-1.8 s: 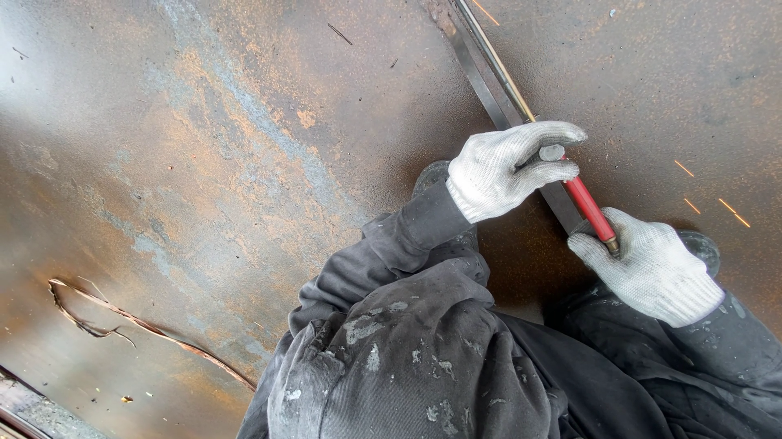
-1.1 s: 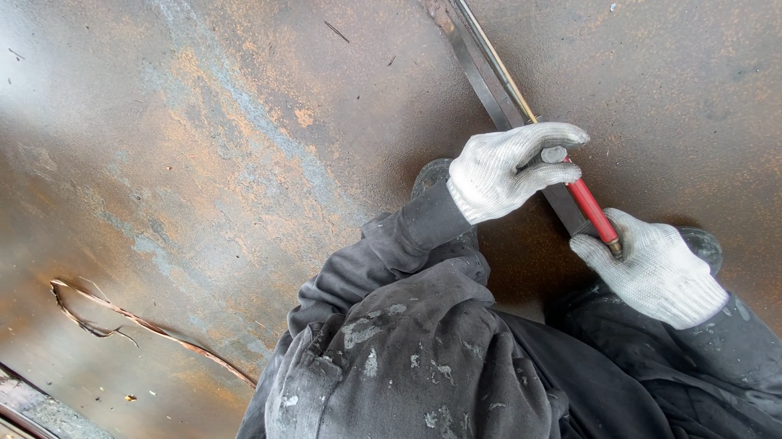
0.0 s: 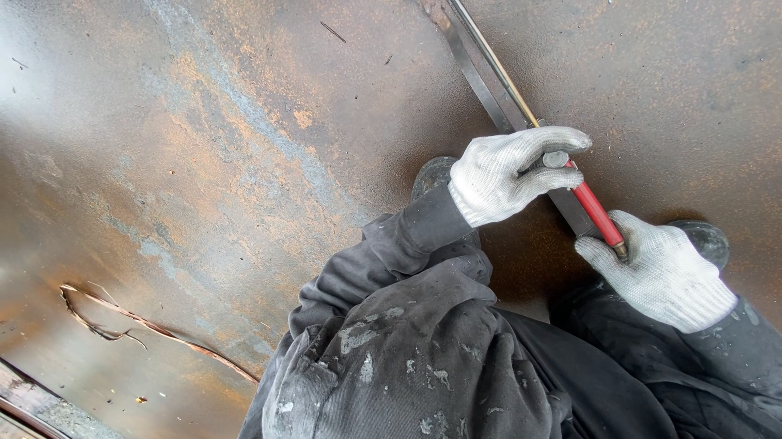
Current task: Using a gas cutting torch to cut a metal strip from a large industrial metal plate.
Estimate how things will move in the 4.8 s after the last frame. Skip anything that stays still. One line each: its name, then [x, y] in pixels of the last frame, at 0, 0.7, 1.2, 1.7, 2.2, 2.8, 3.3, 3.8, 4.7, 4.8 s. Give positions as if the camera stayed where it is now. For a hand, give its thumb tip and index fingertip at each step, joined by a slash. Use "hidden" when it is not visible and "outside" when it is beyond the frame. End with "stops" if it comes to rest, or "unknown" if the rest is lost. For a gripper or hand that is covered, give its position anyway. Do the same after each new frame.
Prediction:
gas cutting torch with red handle: [539, 127] [538, 129] [538, 134] [541, 140] [541, 142] [543, 145] [545, 146] [547, 148] stops
left hand: [573, 184]/[582, 139] [574, 188]/[582, 143] [573, 193]/[584, 148] [575, 198]/[586, 155] [574, 202]/[587, 157] [573, 208]/[589, 164] [575, 211]/[590, 165] [577, 213]/[592, 169] [578, 219]/[595, 175] [577, 220]/[594, 175]
right hand: [576, 249]/[602, 241] [577, 250]/[603, 242] [577, 254]/[602, 243] [577, 256]/[602, 250] [578, 261]/[598, 247] [580, 264]/[596, 247] [581, 264]/[596, 248] [583, 266]/[598, 246] [584, 269]/[606, 258] [588, 270]/[607, 258]

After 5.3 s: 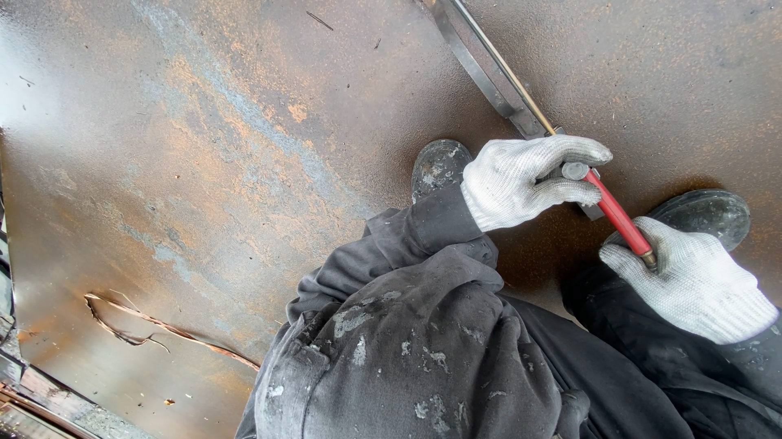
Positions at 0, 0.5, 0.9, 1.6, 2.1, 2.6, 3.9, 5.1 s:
gas cutting torch with red handle: [555, 135] [556, 137] [556, 137] [557, 140] [560, 143] [562, 147] [627, 111] [704, 121]
left hand: [587, 203]/[602, 154] [589, 206]/[602, 156] [590, 208]/[604, 159] [590, 210]/[607, 161] [593, 219]/[611, 167] [595, 223]/[611, 172] [651, 196]/[712, 157] [757, 240]/outside
right hand: [606, 258]/[625, 245] [603, 258]/[625, 245] [602, 259]/[627, 248] [603, 261]/[627, 253] [606, 266]/[633, 260] [608, 270]/[632, 261] [642, 250]/[660, 241] [671, 249]/[670, 226]

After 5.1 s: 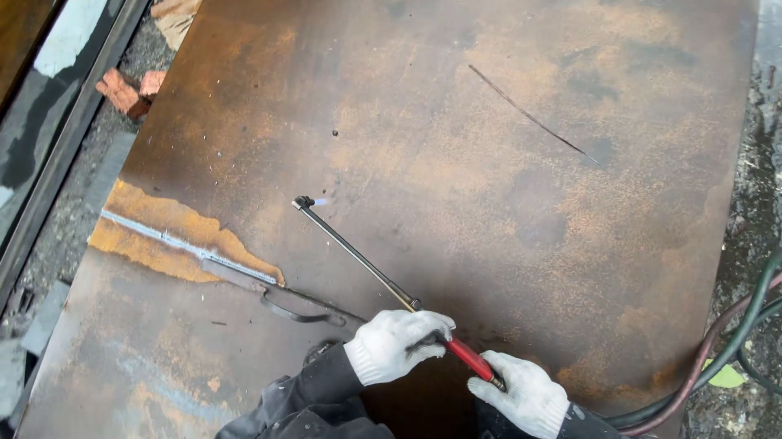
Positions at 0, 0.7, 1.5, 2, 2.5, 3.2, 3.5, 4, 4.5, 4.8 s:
gas cutting torch with red handle: [413, 307] [418, 336] [366, 331] [369, 326] [370, 327] [371, 330] [371, 332] [368, 353] [374, 358] [373, 358]
left hand: [444, 353]/[450, 330] [443, 367]/[431, 327] [387, 349]/[376, 321] [384, 344]/[380, 316] [387, 345]/[381, 318] [387, 347]/[381, 323] [387, 351]/[382, 327] [383, 380]/[382, 361] [388, 387]/[386, 367] [388, 389]/[385, 368]
right hand: [473, 384]/[479, 370] [505, 413]/[518, 396] [437, 388]/[457, 378] [440, 382]/[465, 376] [441, 385]/[464, 377] [446, 387]/[470, 382] [442, 391]/[465, 385] [432, 426]/[439, 387] [440, 436]/[446, 393] [443, 437]/[450, 396]

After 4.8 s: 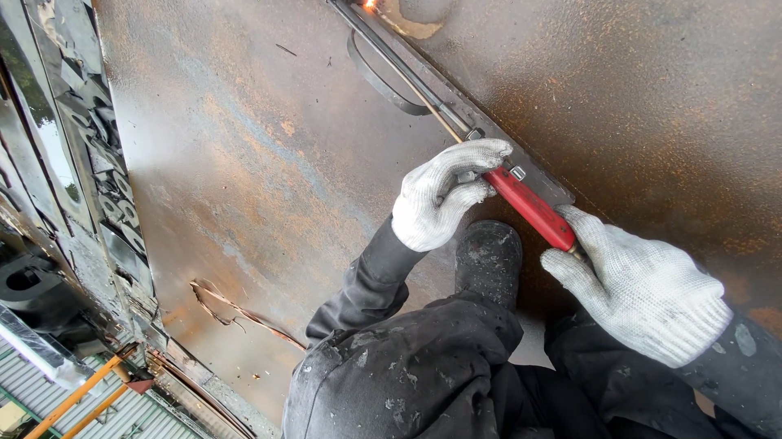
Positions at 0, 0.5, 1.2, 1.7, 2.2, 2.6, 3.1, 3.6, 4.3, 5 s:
gas cutting torch with red handle: [470, 139] [470, 143] [469, 143] [472, 146] [468, 147] [464, 146] [466, 147] [466, 150] [470, 154] [474, 157]
left hand: [488, 192]/[491, 161] [492, 197]/[482, 161] [492, 207]/[476, 164] [497, 212]/[480, 166] [483, 206]/[494, 179] [479, 206]/[489, 178] [481, 205]/[488, 180] [483, 217]/[481, 177] [487, 229]/[483, 179] [490, 235]/[485, 181]
right hand: [551, 263]/[574, 210] [550, 265]/[572, 216] [546, 269]/[568, 218] [546, 269]/[565, 219] [542, 269]/[559, 219] [544, 269]/[561, 221] [545, 269]/[561, 224] [547, 272]/[563, 226] [548, 278]/[564, 229] [548, 283]/[567, 233]

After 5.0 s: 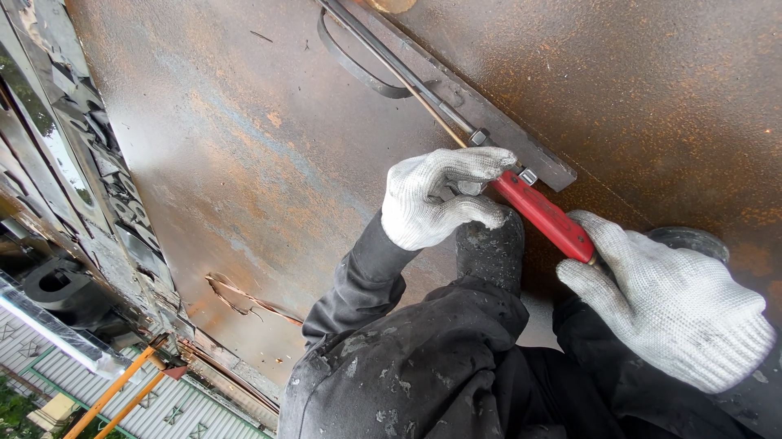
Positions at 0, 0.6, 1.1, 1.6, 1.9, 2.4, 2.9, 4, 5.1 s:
gas cutting torch with red handle: [475, 143] [480, 145] [483, 147] [483, 147] [483, 149] [476, 150] [465, 136] [464, 135] [479, 125]
left hand: [496, 224]/[488, 168] [500, 228]/[496, 171] [504, 231]/[500, 173] [503, 233]/[502, 173] [506, 232]/[504, 175] [496, 217]/[504, 192] [486, 214]/[493, 172] [477, 202]/[479, 167] [496, 180]/[494, 149]
right hand: [565, 271]/[583, 216] [572, 276]/[587, 217] [574, 280]/[596, 223] [577, 280]/[597, 224] [578, 281]/[594, 226] [565, 277]/[581, 219] [553, 258]/[571, 207] [553, 259]/[571, 209] [565, 246]/[583, 196]

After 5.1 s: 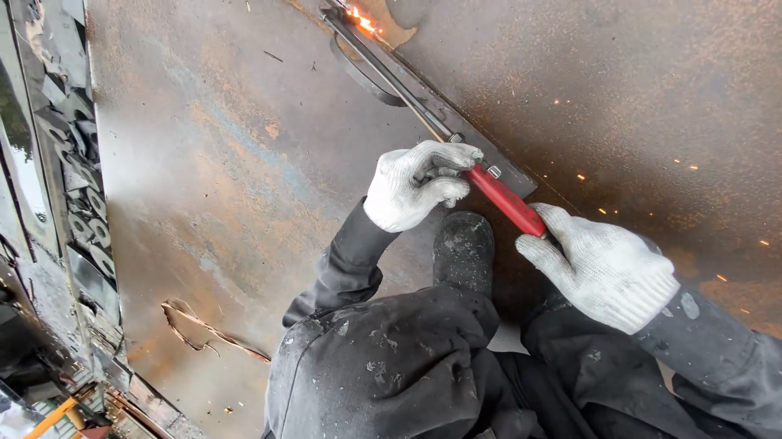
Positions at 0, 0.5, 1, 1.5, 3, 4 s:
left hand: [463, 188]/[462, 161] [460, 179]/[460, 155] [463, 186]/[461, 158] [467, 202]/[463, 163] [472, 218]/[468, 173] [473, 209]/[482, 183]
right hand: [519, 246]/[534, 207] [520, 242]/[540, 212] [522, 245]/[541, 209] [522, 252]/[540, 213] [528, 263]/[542, 218] [534, 268]/[548, 224]

